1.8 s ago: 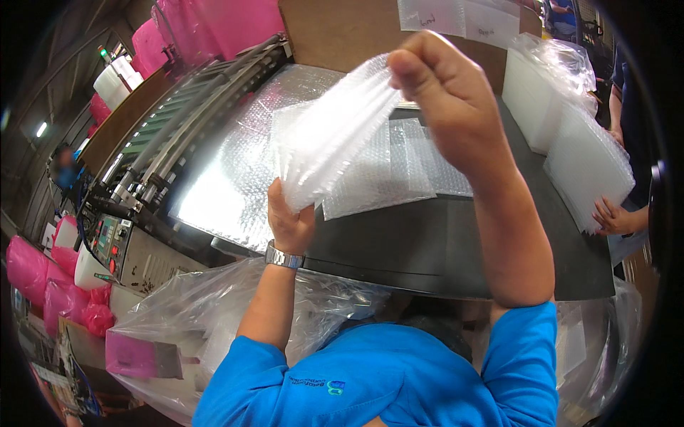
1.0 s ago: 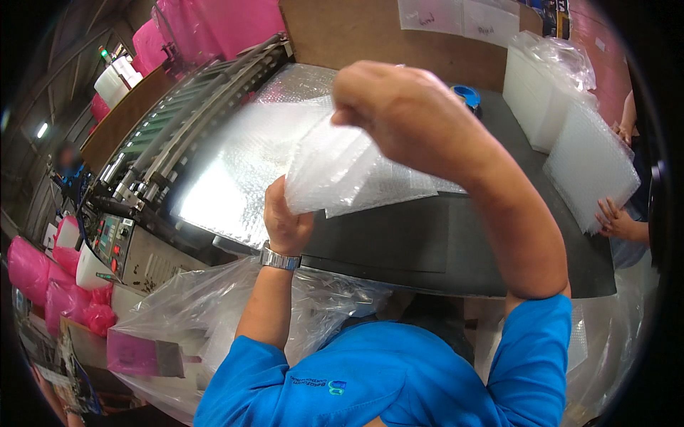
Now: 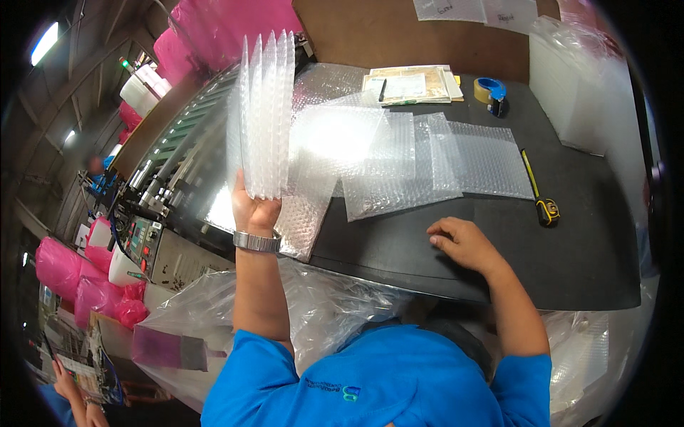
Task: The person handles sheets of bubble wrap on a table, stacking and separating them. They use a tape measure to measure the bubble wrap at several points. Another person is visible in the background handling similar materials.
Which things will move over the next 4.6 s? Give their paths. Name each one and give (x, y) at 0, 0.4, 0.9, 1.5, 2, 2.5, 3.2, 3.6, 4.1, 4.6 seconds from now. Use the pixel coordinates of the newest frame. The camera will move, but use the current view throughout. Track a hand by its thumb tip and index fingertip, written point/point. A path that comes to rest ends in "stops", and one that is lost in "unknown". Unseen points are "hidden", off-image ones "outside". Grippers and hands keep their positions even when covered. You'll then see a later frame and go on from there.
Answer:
small bunch of bubble wrap sheets: (262, 117) (312, 121) (515, 231) (555, 371) hidden hidden hidden hidden hidden hidden
thick stack of bubble wrap sheets: (353, 149) (353, 149) (353, 149) (353, 149) (353, 149) (353, 149) (316, 145) (289, 151) (363, 151) (353, 163)
single bubble wrap sheet: (479, 158) (479, 158) (479, 158) (479, 158) (479, 158) (479, 158) (507, 143) (403, 128) hidden hidden
yellow and black tape measure: (547, 211) (547, 211) (547, 211) (547, 211) (547, 211) (562, 197) (562, 212) stops
left hand: (245, 170)/(256, 156) (279, 177)/(308, 163) (404, 275)/(410, 249) (427, 270)/(432, 246) (339, 152)/(340, 144) (319, 152)/(306, 137) (351, 164)/(342, 150) (322, 133)/(311, 135) (350, 153)/(324, 138) (353, 153)/(331, 147)
right hand: (435, 239)/(433, 232) (445, 254)/(443, 208) (575, 327)/(581, 302) (546, 397)/(542, 400) (560, 238)/(569, 218) (554, 188)/(563, 177) (523, 103)/(527, 108) (444, 99)/(438, 105) (463, 96)/(476, 105) (438, 117)/(446, 126)

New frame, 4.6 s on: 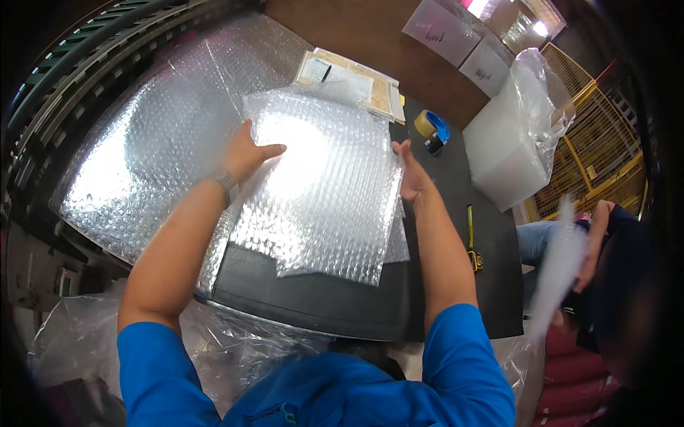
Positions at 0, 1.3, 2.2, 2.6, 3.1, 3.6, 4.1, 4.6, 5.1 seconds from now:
thick stack of bubble wrap sheets: (318, 181) (394, 213) (378, 215) (460, 221) (418, 270) (389, 231) (385, 229) (393, 227) (397, 222)
left hand: (281, 147)/(247, 124) (314, 258)/(303, 176) (292, 244)/(275, 213) (346, 334)/(285, 122) (393, 288)/(325, 169) (323, 285)/(318, 235) (309, 288)/(307, 250) (327, 280)/(313, 240) (305, 294)/(299, 248)
right hand: (397, 143)/(386, 147) (465, 281)/(469, 204) (424, 268)/(442, 217) (501, 259)/(533, 167) (440, 262)/(443, 170) (487, 301)/(530, 221) (447, 273)/(462, 208) (460, 270)/(440, 225) (445, 292)/(454, 236)

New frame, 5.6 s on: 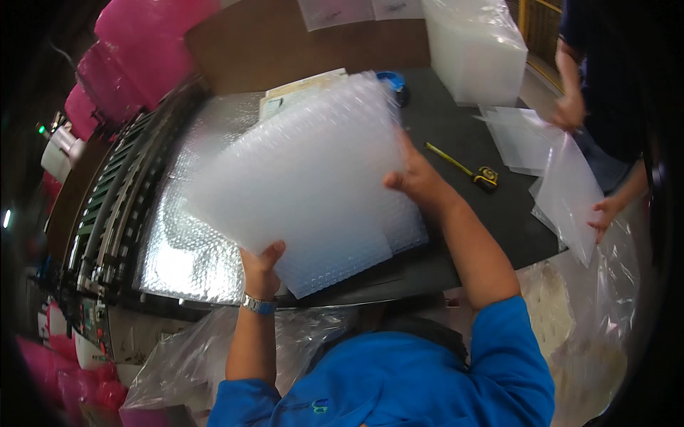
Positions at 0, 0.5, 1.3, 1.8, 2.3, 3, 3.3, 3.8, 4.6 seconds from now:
thick stack of bubble wrap sheets: (305, 181) (195, 221) (163, 219) (146, 224) (175, 217) (215, 224) (231, 221) (260, 226) (255, 198)
single bubble wrap sheet: hidden hidden hidden hidden hidden hidden hidden (265, 113) (402, 94)
left hand: (280, 242)/(271, 222) (192, 261)/(188, 253) (194, 271)/(160, 279) (183, 280)/(147, 290) (204, 287)/(165, 292) (238, 289)/(198, 289) (241, 285)/(212, 279) (251, 274)/(214, 266) (251, 270)/(212, 262)
right hand: (383, 176)/(386, 127) (368, 202)/(363, 184) (373, 202)/(367, 184) (372, 203)/(366, 185) (365, 187)/(358, 172) (274, 154)/(271, 147) (279, 169)/(277, 164) outside (298, 116)/(289, 110)

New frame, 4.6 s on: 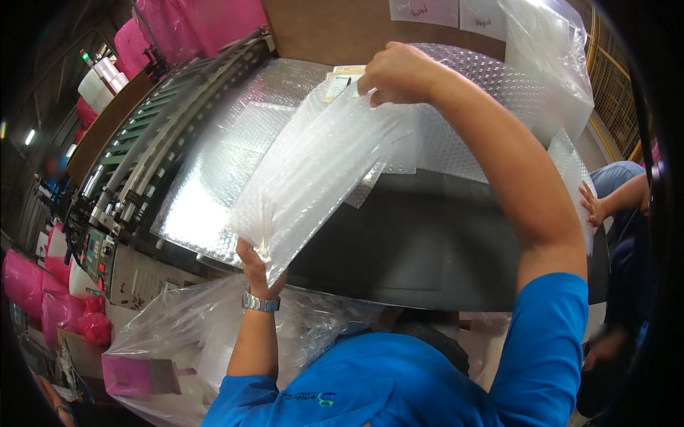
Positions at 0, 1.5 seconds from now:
thick stack of bubble wrap sheets: (315, 171) (273, 192)
left hand: (287, 243)/(249, 226) (286, 218)/(243, 195)
right hand: (380, 100)/(372, 92) (84, 327)/(92, 317)

